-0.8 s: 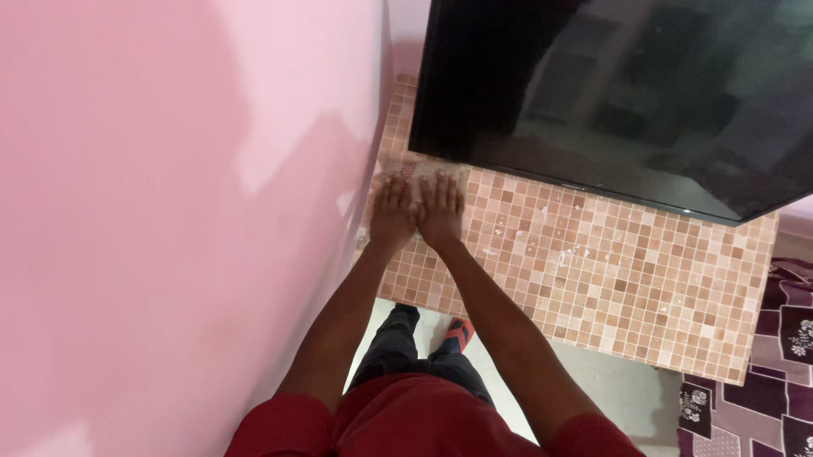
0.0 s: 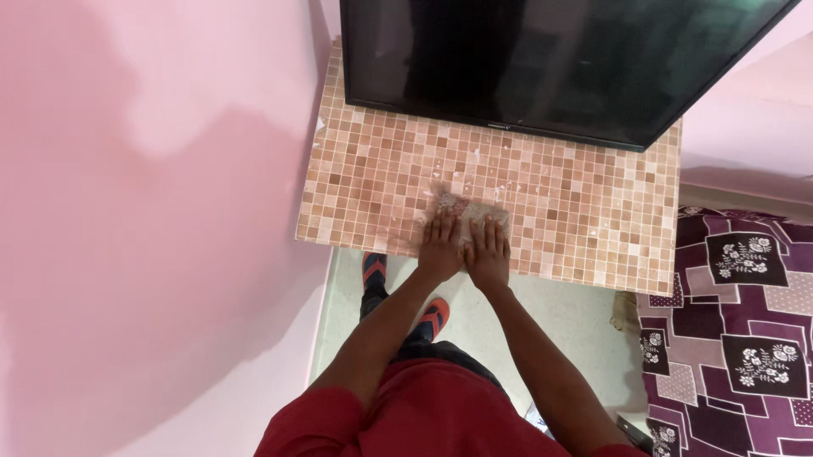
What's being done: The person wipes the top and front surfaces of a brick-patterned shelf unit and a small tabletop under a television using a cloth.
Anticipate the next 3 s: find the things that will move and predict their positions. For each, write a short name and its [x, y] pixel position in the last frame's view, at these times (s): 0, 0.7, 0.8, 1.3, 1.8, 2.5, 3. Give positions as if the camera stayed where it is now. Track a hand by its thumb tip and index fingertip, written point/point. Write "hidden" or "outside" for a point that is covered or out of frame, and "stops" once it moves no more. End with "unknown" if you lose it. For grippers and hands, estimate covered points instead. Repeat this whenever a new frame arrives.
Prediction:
beige patterned cleaning cloth: [467, 222] [345, 206] [344, 187] [428, 135] [362, 130] [461, 146] [523, 178]
left hand: [463, 245]/[457, 216] [351, 228]/[330, 207] [351, 209]/[329, 188] [425, 152]/[418, 121] [356, 150]/[346, 120] [456, 165]/[450, 134] [520, 200]/[511, 170]
right hand: [464, 247]/[471, 222] [354, 227]/[349, 201] [352, 206]/[345, 182] [426, 150]/[434, 128] [363, 144]/[370, 119] [458, 164]/[467, 142] [523, 200]/[530, 177]

